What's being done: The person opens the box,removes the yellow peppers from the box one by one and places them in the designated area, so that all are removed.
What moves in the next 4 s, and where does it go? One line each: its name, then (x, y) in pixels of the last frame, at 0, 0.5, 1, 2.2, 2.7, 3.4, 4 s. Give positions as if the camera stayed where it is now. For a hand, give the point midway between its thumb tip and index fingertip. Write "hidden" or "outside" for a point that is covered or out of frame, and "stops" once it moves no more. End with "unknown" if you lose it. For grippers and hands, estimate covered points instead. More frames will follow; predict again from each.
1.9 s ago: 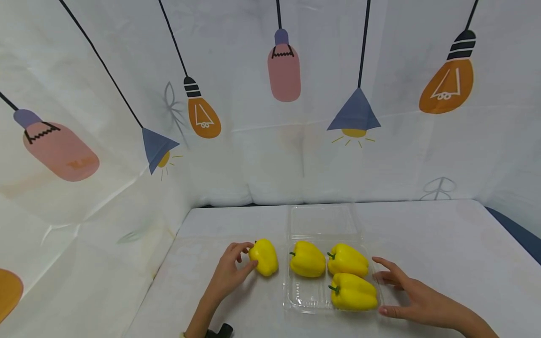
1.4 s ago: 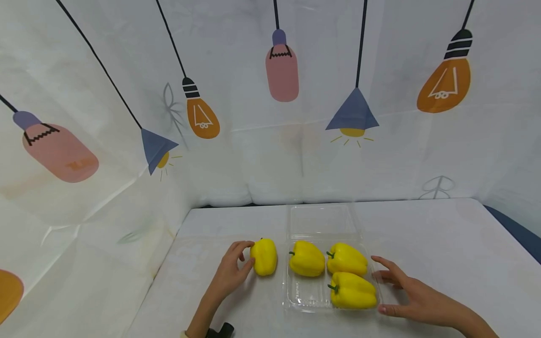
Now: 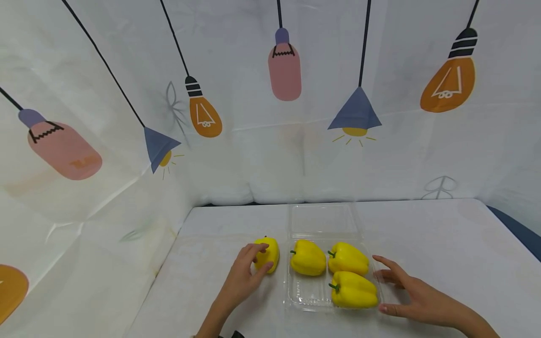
left hand: (271, 259) (288, 264) (304, 272) (334, 293) (343, 295) (352, 294) (355, 294)

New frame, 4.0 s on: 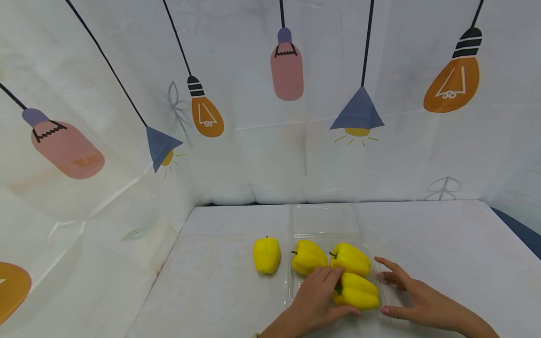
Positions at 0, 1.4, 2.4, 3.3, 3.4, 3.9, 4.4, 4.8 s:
yellow bell pepper: (356, 292) (355, 288) (336, 283) (312, 274) (307, 272) (295, 269) (278, 264) (268, 261)
left hand: (357, 295) (353, 291) (333, 285) (308, 277) (304, 275) (291, 272) (273, 268) (261, 264)

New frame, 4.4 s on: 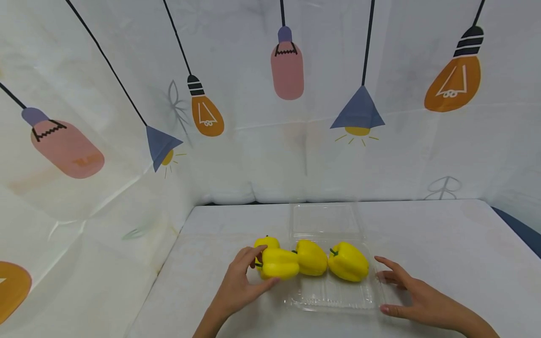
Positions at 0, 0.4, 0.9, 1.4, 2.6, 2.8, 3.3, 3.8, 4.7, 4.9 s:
yellow bell pepper: (278, 264) (268, 261) (254, 257) (241, 254) (233, 251) stops
left hand: (274, 267) (261, 263) (246, 259) (233, 256) (227, 253) stops

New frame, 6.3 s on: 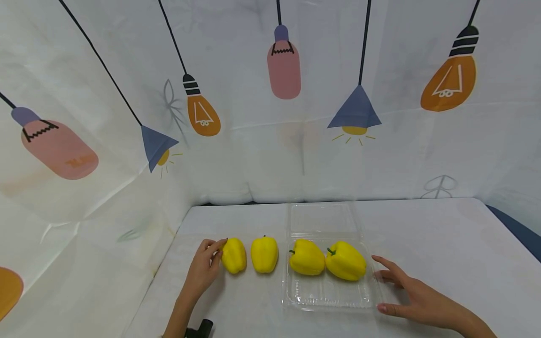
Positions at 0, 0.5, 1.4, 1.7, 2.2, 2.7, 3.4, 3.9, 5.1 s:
left hand: (223, 249) (226, 251) (225, 250) (228, 249) (237, 250) (251, 251) (276, 255) (289, 255) (303, 257)

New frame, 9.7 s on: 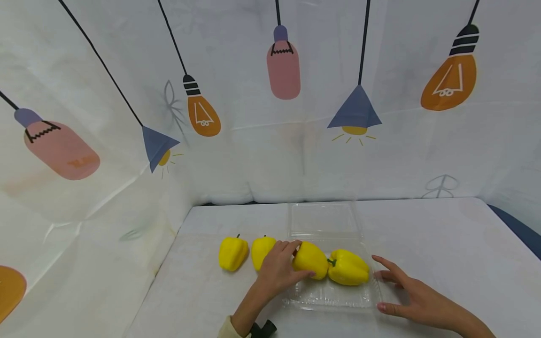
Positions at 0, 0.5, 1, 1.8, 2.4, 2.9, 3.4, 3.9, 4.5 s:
yellow bell pepper: (310, 261) (310, 262) (309, 263) (301, 264) (292, 266) (278, 270) (266, 279) (261, 284) (260, 292)
left hand: (310, 262) (310, 263) (309, 264) (299, 266) (287, 267) (272, 272) (259, 279) (253, 283) (254, 291)

